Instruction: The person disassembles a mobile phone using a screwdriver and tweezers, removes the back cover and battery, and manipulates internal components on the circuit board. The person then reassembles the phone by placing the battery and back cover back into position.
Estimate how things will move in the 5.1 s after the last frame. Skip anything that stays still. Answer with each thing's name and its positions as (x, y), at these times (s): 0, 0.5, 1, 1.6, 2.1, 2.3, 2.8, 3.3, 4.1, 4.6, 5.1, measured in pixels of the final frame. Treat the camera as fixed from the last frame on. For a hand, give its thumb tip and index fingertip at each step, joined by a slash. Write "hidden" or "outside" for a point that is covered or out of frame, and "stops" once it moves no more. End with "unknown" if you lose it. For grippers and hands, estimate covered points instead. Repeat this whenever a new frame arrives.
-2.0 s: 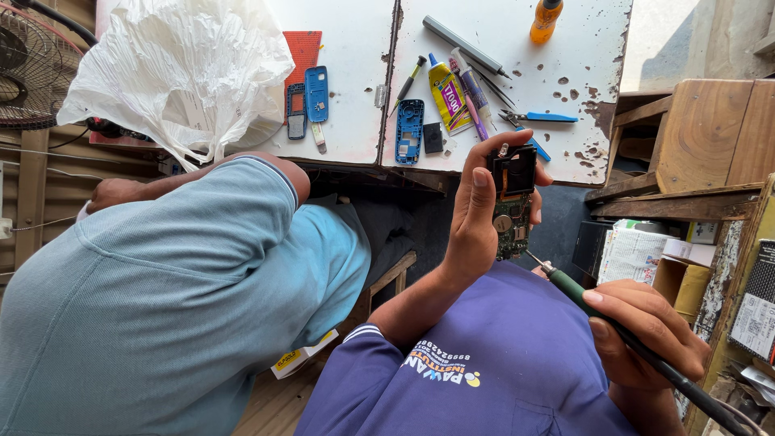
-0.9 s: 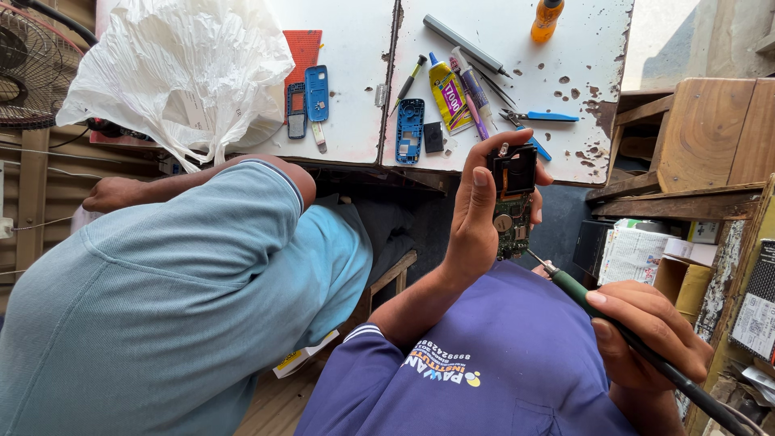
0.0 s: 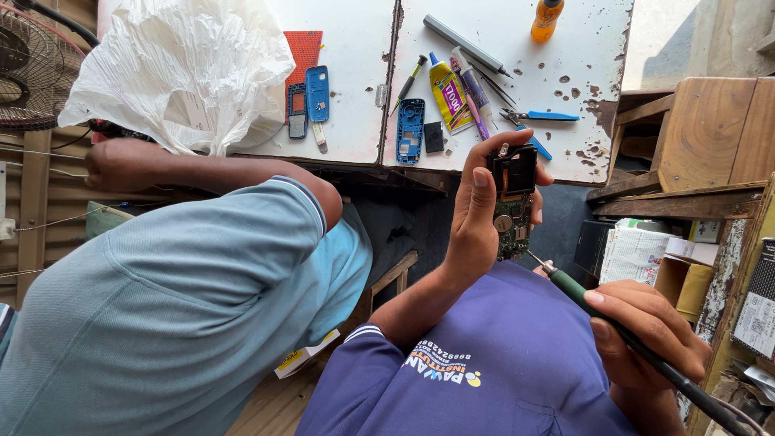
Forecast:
opened phone with exposed circuit board: (513, 201) (512, 203) (513, 203) (510, 213) stops
left hand: (477, 173)/(520, 141) (475, 174)/(519, 142) (475, 174)/(519, 141) (471, 185)/(516, 149) stops

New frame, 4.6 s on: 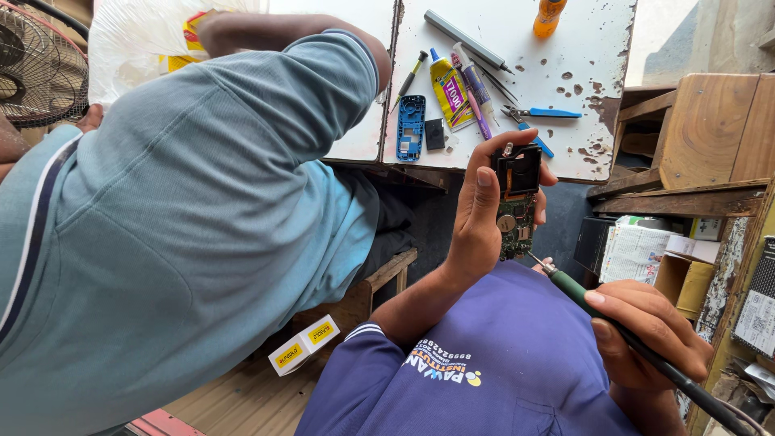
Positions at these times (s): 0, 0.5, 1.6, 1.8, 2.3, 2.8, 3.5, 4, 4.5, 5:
opened phone with exposed circuit board: (517, 201) (515, 202) (603, 224) (636, 224) (721, 249) (770, 291) outside outside outside outside
green-handled soldering iron: (610, 320) (610, 321) (732, 366) (729, 391) outside outside outside outside outside outside
left hand: (480, 172)/(525, 140) (477, 174)/(523, 142) (564, 162)/(637, 163) (605, 154)/(691, 159) (734, 162)/outside outside outside outside outside outside
right hand: (598, 315)/(603, 293) (596, 316)/(603, 294) (711, 376)/(730, 363) (717, 411)/(735, 391) outside outside (650, 430)/(683, 435) (644, 432)/outside (640, 432)/(674, 435) outside

